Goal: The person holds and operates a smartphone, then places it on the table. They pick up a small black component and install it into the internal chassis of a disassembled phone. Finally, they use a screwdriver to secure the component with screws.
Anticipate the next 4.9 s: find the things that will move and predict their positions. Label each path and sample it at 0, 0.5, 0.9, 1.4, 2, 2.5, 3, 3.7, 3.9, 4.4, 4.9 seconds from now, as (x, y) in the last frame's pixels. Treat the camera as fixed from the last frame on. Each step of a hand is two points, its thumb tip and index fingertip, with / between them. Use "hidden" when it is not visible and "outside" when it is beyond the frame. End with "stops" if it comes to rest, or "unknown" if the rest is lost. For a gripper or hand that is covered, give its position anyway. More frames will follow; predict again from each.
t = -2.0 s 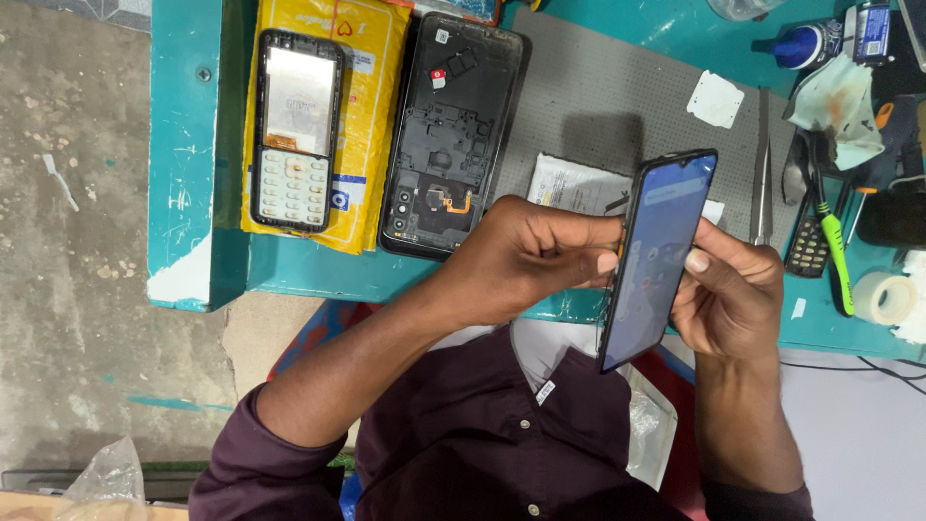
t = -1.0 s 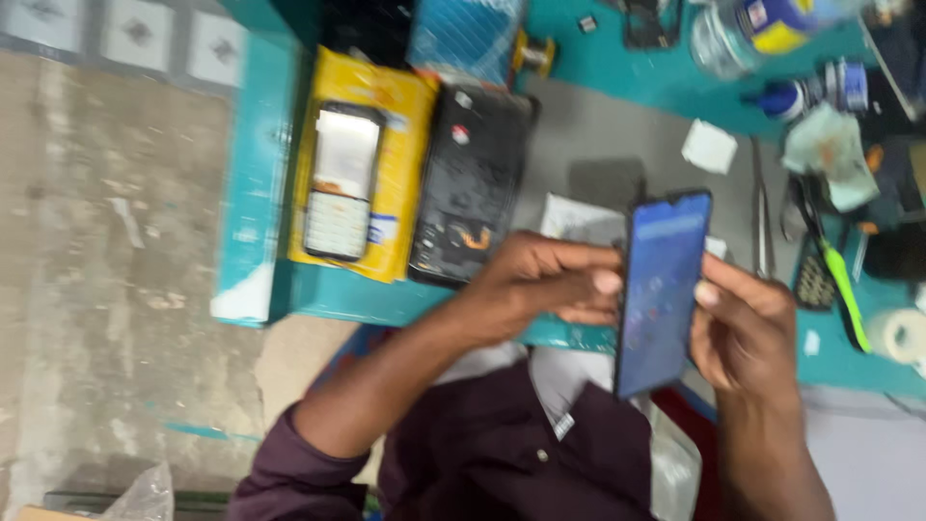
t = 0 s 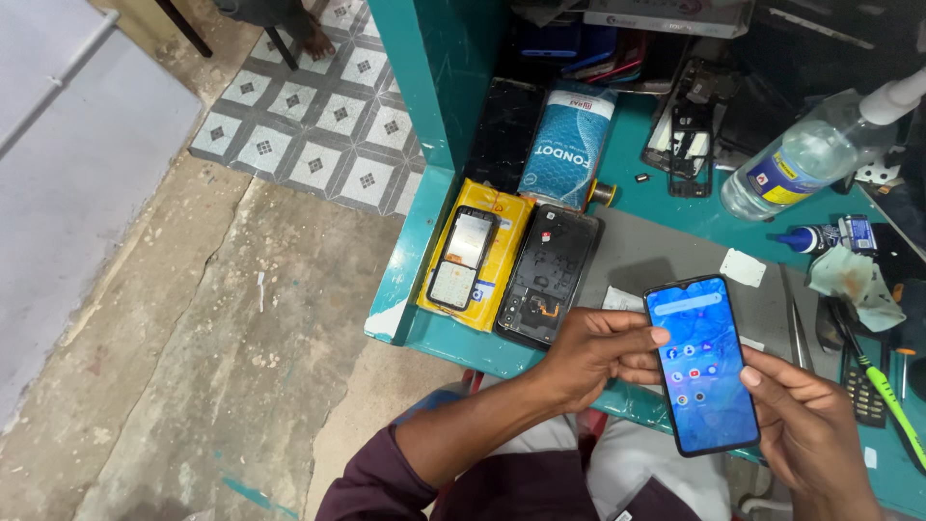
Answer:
smartphone with open back: (702, 365) (699, 370) (695, 365) (675, 365) (672, 352) (670, 346) (663, 325) stops
left hand: (659, 334)/(671, 336) (658, 338)/(675, 335) (655, 322)/(675, 328) (658, 311)/(671, 318) (650, 298)/(660, 306) (652, 298)/(666, 311) (645, 298)/(654, 312) stops
right hand: (754, 375)/(733, 350) (747, 385)/(728, 359) (742, 385)/(725, 356) (719, 390)/(703, 361) (762, 382)/(712, 364) (690, 402)/(738, 340) (634, 362)/(722, 300) (632, 353)/(718, 305) (633, 356)/(718, 302) (638, 359)/(712, 317) (631, 353)/(711, 315)

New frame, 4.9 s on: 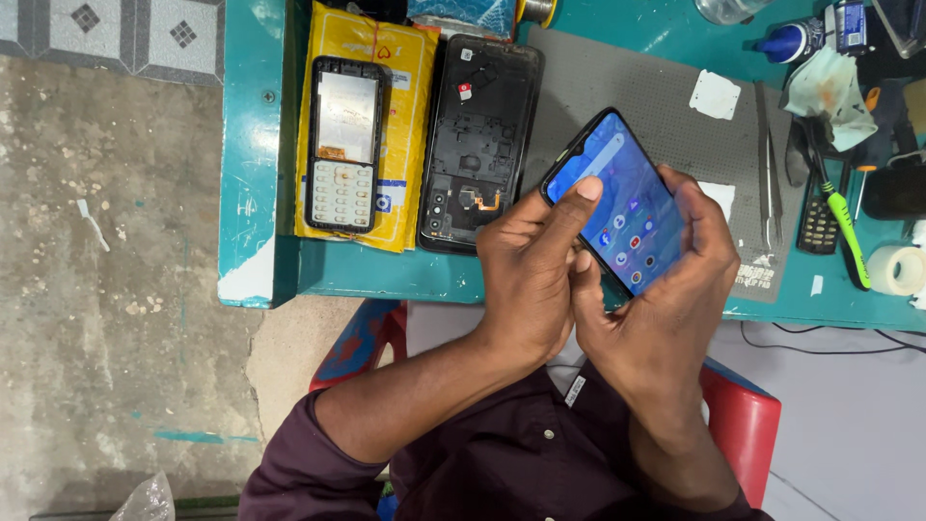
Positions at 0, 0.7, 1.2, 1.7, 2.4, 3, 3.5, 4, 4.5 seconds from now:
smartphone with open back: (622, 207) (634, 210) (649, 275) (703, 235) (729, 188) stops
left hand: (586, 188)/(608, 191) (564, 174)/(582, 185) (647, 226)/(664, 226) (693, 148)/(702, 191) (694, 186)/(724, 139) (685, 199)/(721, 140) (687, 201)/(724, 140) (686, 202)/(715, 154) (684, 203)/(715, 153)
right hand: (576, 253)/(684, 196) (634, 290)/(602, 277) (748, 256)/(618, 250) (766, 195)/(630, 226) (772, 144)/(676, 197) (771, 149)/(665, 199) (771, 148)/(669, 197) (771, 151)/(671, 204) (769, 149)/(671, 192)

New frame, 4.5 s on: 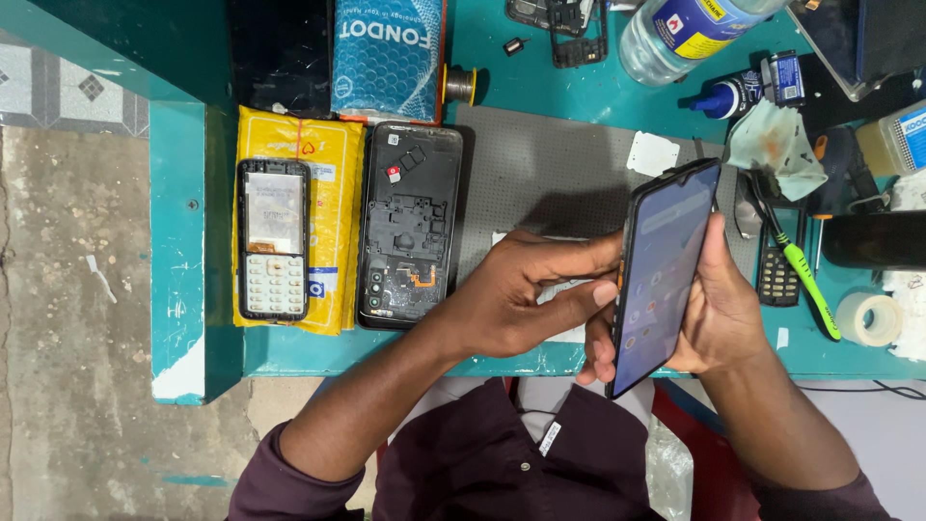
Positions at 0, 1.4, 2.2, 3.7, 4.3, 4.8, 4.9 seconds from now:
left hand: (611, 293)/(644, 238) (603, 288)/(645, 234) (600, 286)/(640, 229) (597, 281)/(631, 245) stops

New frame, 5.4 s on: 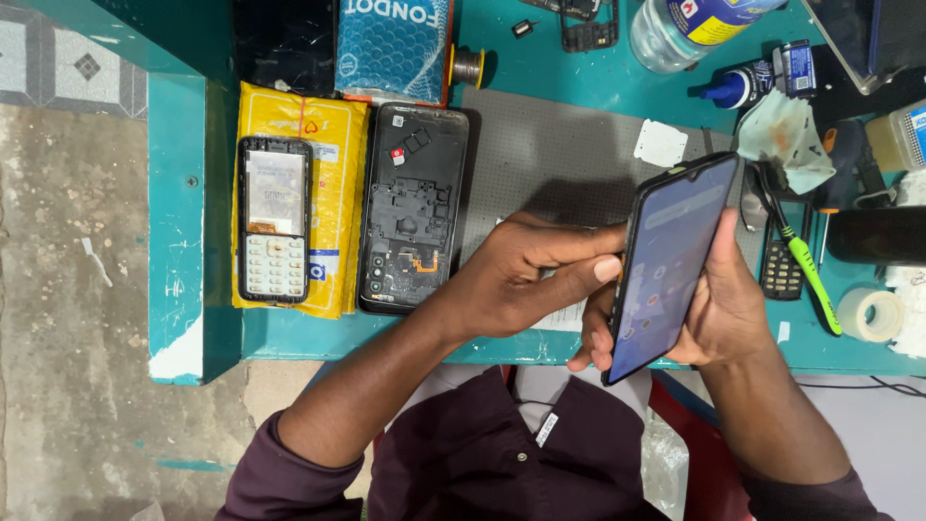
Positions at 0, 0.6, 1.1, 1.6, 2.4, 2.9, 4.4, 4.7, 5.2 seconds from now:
smartphone with open back: (668, 266) (667, 266) (668, 266) (662, 263) (601, 285) (588, 280) (607, 260) stops
black plastic motherboard cover: (409, 210) (409, 210) (409, 210) (409, 210) (409, 210) (409, 210) (409, 210) (416, 219) (487, 283)
left hand: (607, 270)/(643, 225) (604, 270)/(643, 228) (605, 271)/(637, 233) (584, 264)/(627, 235) (525, 312)/(531, 237) (516, 359)/(507, 242) (333, 322)/(320, 290) (330, 329)/(326, 303) (437, 316)/(448, 270)
right hand: (740, 213)/(613, 254) (739, 213)/(610, 254) (741, 214)/(612, 254) (740, 212)/(603, 262) (577, 348)/(618, 259) (557, 345)/(605, 242) (415, 257)/(417, 195) (415, 253)/(423, 203) (500, 302)/(488, 312)

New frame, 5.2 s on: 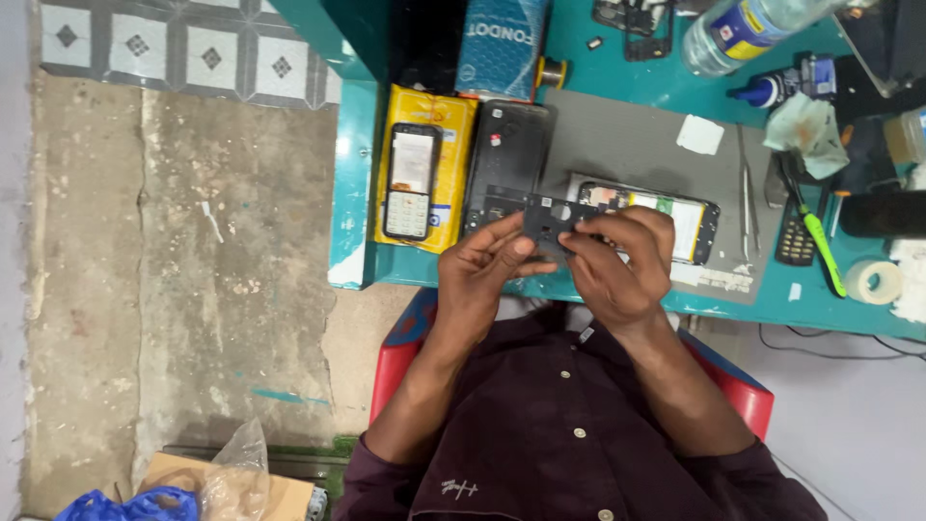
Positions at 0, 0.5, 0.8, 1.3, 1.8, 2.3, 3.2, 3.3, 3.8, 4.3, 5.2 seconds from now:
black plastic motherboard cover: (558, 224) (599, 238) (620, 264) (611, 275) (600, 286) (583, 274) (451, 286) (452, 286) (513, 278) (604, 307) (611, 290)
fingerprint sensor with orange flex cable: (505, 215) (505, 215) (505, 215) (505, 215) (505, 215) (505, 215) (499, 208) (498, 209) (614, 187) (615, 266) (613, 236)
left hand: (526, 241)/(532, 212) (567, 233)/(571, 215) (611, 253)/(618, 240) (605, 252)/(611, 230) (593, 275)/(592, 251) (562, 279)/(560, 251) (434, 293)/(430, 272) (434, 291)/(432, 270) (494, 276)/(489, 241) (613, 271)/(610, 258) (600, 250)/(601, 243)
right hand: (571, 233)/(566, 234) (617, 277)/(652, 230) (613, 264)/(617, 249) (638, 266)/(625, 247) (598, 329)/(616, 260) (586, 314)/(603, 254) (497, 222)/(499, 205) (498, 218)/(500, 207) (616, 186)/(617, 182) (630, 261)/(624, 256) (637, 233)/(630, 225)

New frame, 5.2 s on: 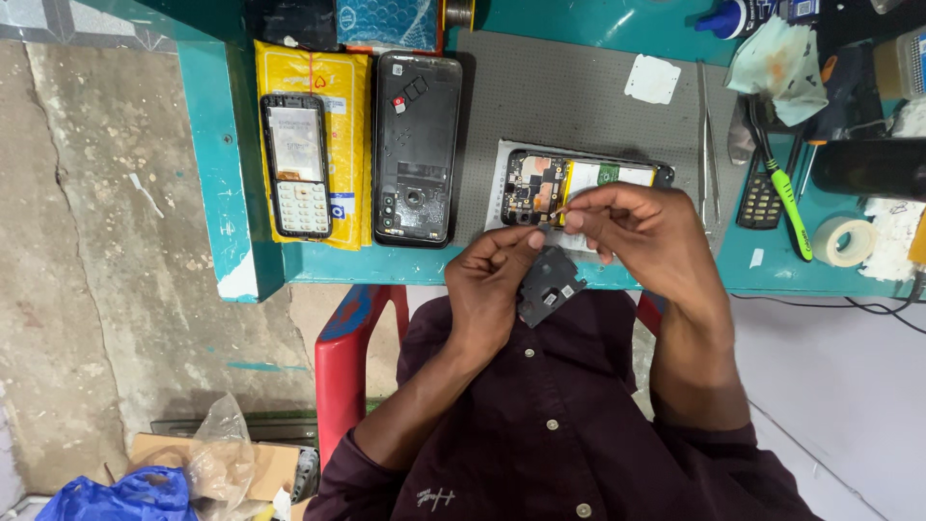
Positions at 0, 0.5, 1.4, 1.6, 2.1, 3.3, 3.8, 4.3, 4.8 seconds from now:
black plastic motherboard cover: (548, 285) (549, 291) (541, 289) (539, 285) (531, 283) (527, 288) stops
fingerprint sensor with orange flex cable: (554, 217) (548, 197) (552, 189) stops
left hand: (534, 239)/(538, 229) (545, 254)/(528, 209) (546, 258)/(541, 200) (547, 254)/(543, 198) (541, 253)/(545, 196) (541, 254)/(542, 193) (537, 258)/(537, 200) (541, 259)/(537, 193) (529, 266)/(495, 195)
right hand: (575, 220)/(569, 207) (565, 188)/(565, 178) (584, 166)/(582, 147) (576, 180)/(576, 163) (572, 185)/(567, 168) (566, 200)/(566, 175) (570, 194)/(567, 173) (563, 191)/(560, 173) (555, 255)/(560, 181)

